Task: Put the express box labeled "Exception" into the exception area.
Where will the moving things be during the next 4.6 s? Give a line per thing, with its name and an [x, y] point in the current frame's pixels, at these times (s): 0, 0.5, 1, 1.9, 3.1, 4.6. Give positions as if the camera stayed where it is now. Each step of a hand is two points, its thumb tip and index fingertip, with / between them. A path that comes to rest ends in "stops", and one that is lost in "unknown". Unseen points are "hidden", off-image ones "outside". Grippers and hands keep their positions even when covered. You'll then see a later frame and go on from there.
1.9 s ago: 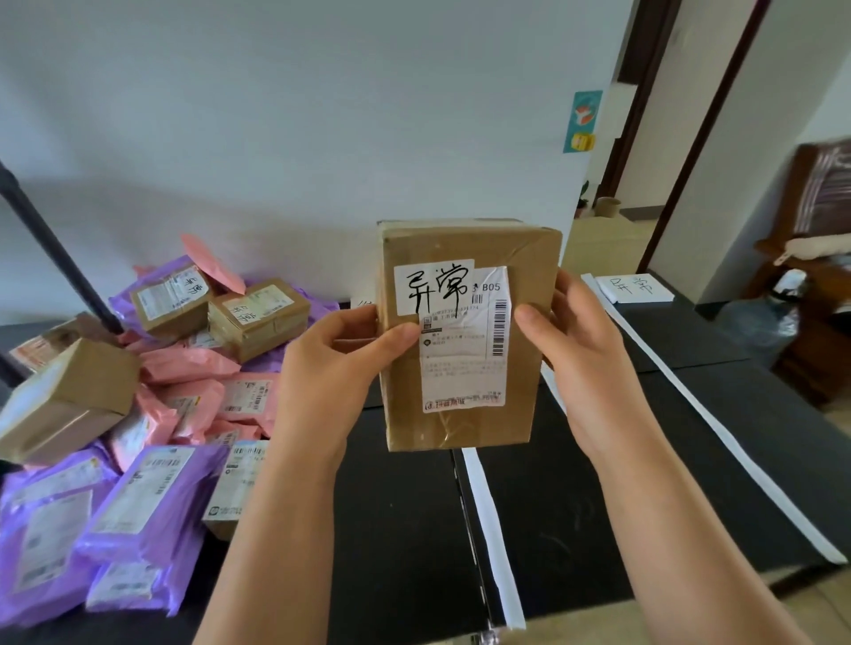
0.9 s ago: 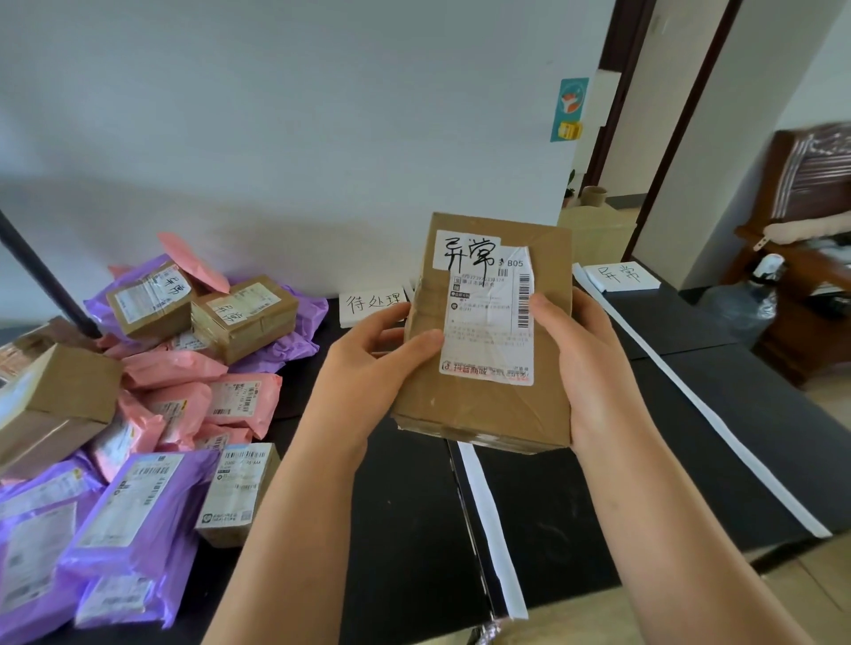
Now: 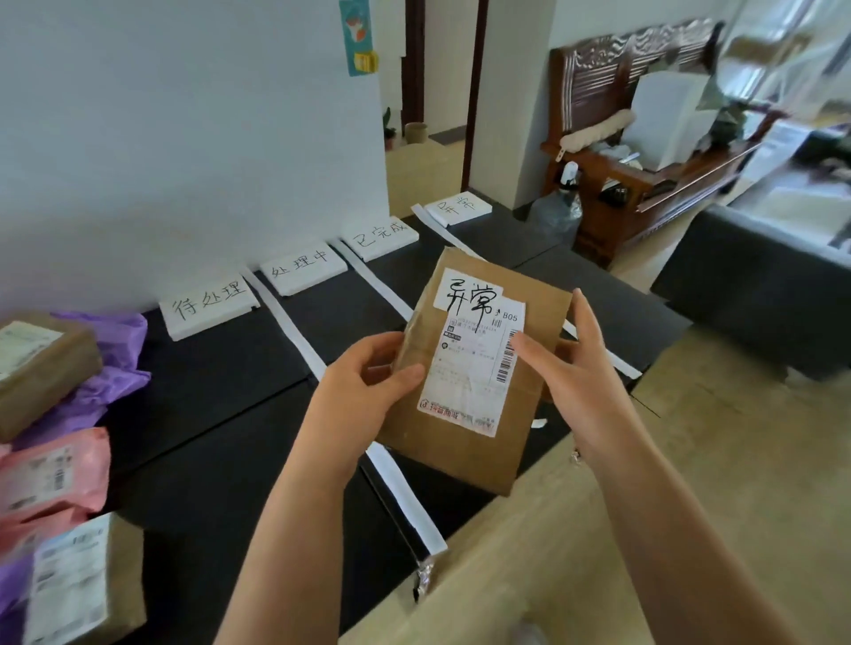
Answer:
cardboard box with handwritten "异常" label: [472, 368] [696, 318] [683, 233] [580, 171] [541, 161] hidden
left hand: [424, 359]/[410, 329] [625, 312]/[604, 278] [605, 268]/[566, 260] [539, 219]/[511, 212] [510, 217]/[491, 220] [275, 568]/[220, 581]
right hand: [514, 332]/[577, 288] [703, 297]/[735, 279] [696, 242]/[724, 236] [576, 204]/[582, 211] [541, 203]/[546, 193] [320, 467]/[303, 442]

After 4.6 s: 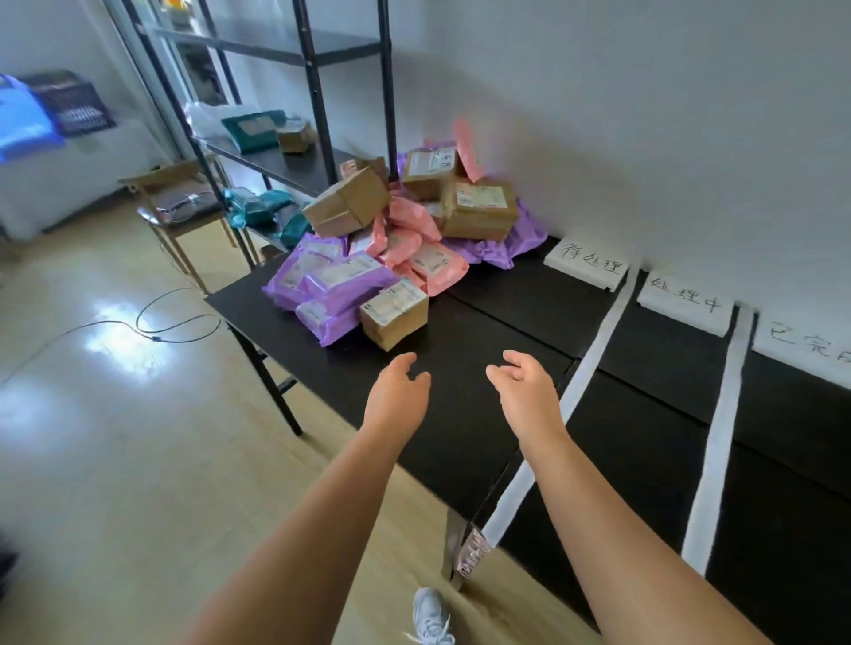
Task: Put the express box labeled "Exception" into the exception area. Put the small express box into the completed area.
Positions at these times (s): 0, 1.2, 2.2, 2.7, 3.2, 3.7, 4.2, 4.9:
small cardboard box with white label: [395, 314] [389, 293] [452, 243] [464, 218] [455, 200] [459, 200] [466, 189] [459, 191]
left hand: [422, 368]/[408, 346] [368, 308]/[368, 298] [453, 255]/[457, 254] [471, 241]/[472, 236] [462, 228]/[474, 219] [469, 226]/[476, 212] [475, 211]/[486, 207] [475, 218]/[479, 222]
right hand: [492, 365]/[505, 349] [387, 316]/[400, 319] [473, 286]/[481, 272] [499, 245]/[515, 242] [479, 226]/[517, 226] [489, 230]/[525, 222] [502, 232]/[524, 212] [502, 233]/[504, 226]

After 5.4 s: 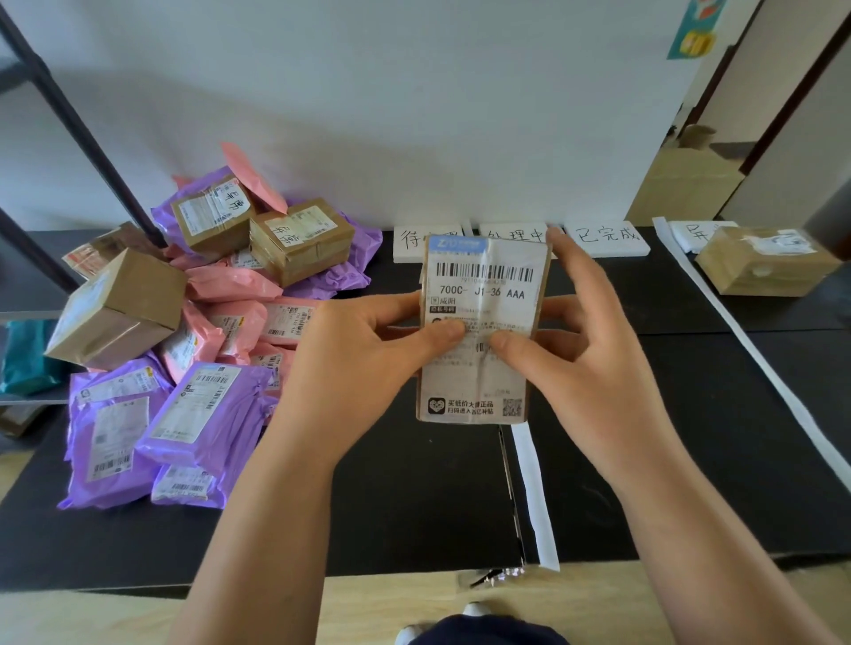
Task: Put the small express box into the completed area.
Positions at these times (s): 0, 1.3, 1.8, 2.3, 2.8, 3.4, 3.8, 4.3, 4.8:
small cardboard box with white label: [479, 328] outside outside [770, 315] [685, 260] [656, 250] stops
left hand: [456, 324]/[462, 296] outside outside/[846, 315] [766, 310]/[745, 297] [692, 261]/[689, 256] [672, 253]/[659, 241] [676, 272]/[639, 259] [649, 308]/[609, 288] [485, 476]/[441, 444]
right hand: [492, 333]/[541, 234] outside outside [844, 321]/[846, 308] [725, 263]/[723, 250] [683, 255]/[689, 242] [703, 268]/[716, 251] [681, 294]/[686, 267] [534, 434]/[526, 387]

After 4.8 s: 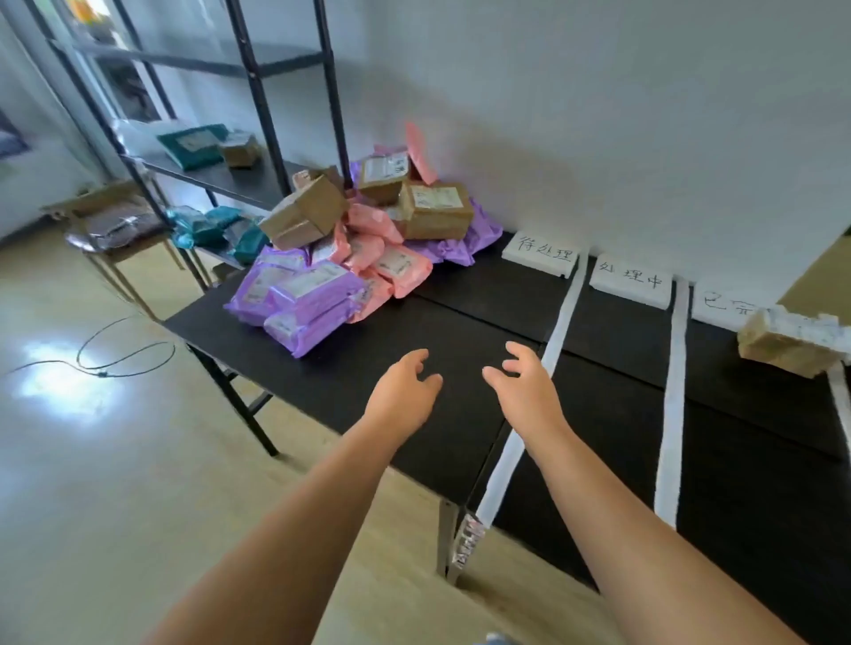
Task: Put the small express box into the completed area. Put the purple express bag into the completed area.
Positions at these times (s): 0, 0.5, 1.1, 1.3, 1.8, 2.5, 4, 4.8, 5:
purple express bag: [316, 289] [316, 289] [314, 285] [317, 289] [326, 289] [405, 266] [404, 247] [387, 237] [394, 246]
left hand: [436, 370]/[422, 342] [317, 332]/[311, 318] [264, 279]/[268, 268] [270, 279]/[271, 267] [285, 282]/[290, 270] [347, 252]/[353, 245] [340, 164]/[346, 164] [328, 154]/[337, 163] [335, 168]/[344, 173]
right hand: [488, 363]/[508, 338] [373, 321]/[389, 305] [325, 296]/[341, 288] [308, 294]/[317, 297] [304, 295]/[304, 296] [387, 273]/[390, 275] [396, 191]/[403, 204] [366, 192]/[391, 196] [380, 213]/[382, 215]

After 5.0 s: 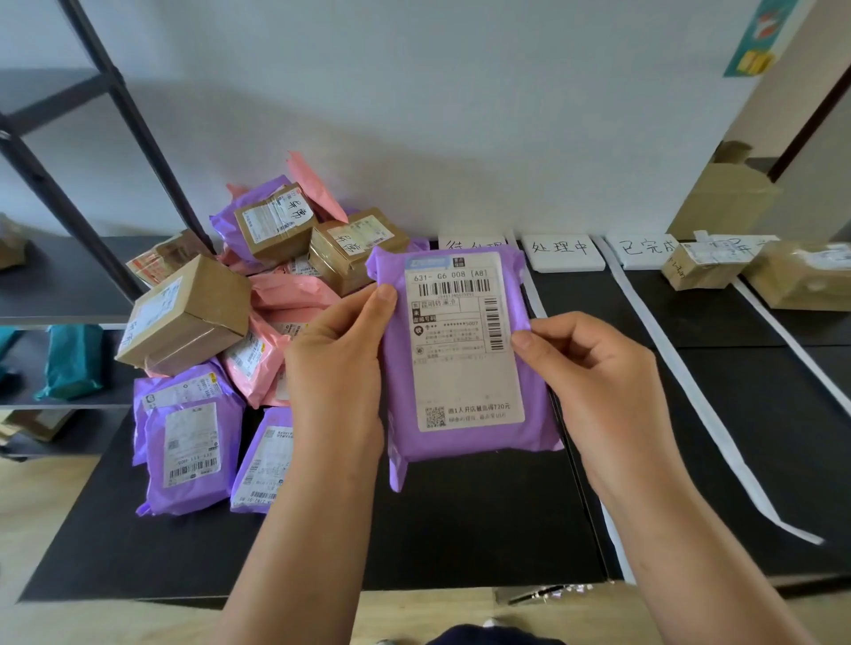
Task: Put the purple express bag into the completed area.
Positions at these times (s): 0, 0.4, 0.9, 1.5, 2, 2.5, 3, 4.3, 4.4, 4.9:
purple express bag: [461, 350] [490, 320] [471, 349] [456, 354] [503, 384] outside outside outside outside [816, 268]
left hand: [393, 290]/[403, 292] [432, 310]/[435, 320] [418, 304]/[411, 337] [405, 313]/[414, 335] [469, 373]/[469, 369] [687, 443]/[691, 444] outside [805, 332]/[789, 324] [788, 323]/[769, 315] [736, 310]/[719, 303]
right hand: [516, 342]/[519, 343] [550, 304]/[545, 305] [531, 307]/[526, 303] [514, 326]/[513, 308] [558, 407]/[565, 390] [824, 489]/[840, 442] outside outside [849, 326]/[843, 311] [783, 313]/[773, 293]

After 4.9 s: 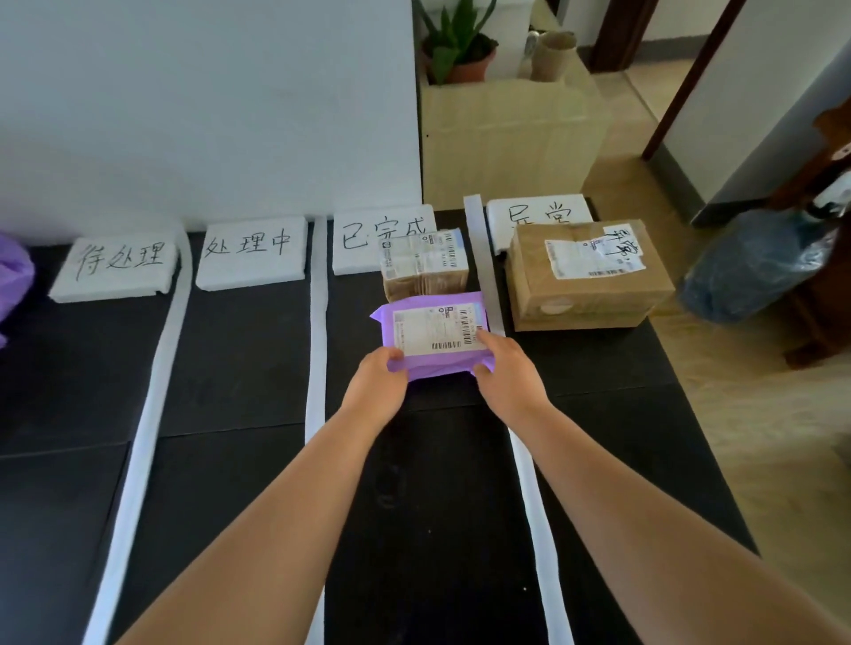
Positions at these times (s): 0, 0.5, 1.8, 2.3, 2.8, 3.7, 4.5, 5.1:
purple express bag: [436, 335] [435, 332] [410, 333] stops
left hand: [400, 369]/[399, 348] [399, 378]/[391, 348] outside outside outside outside outside outside
right hand: [479, 365]/[482, 326] [474, 365]/[480, 326] outside outside outside outside outside outside

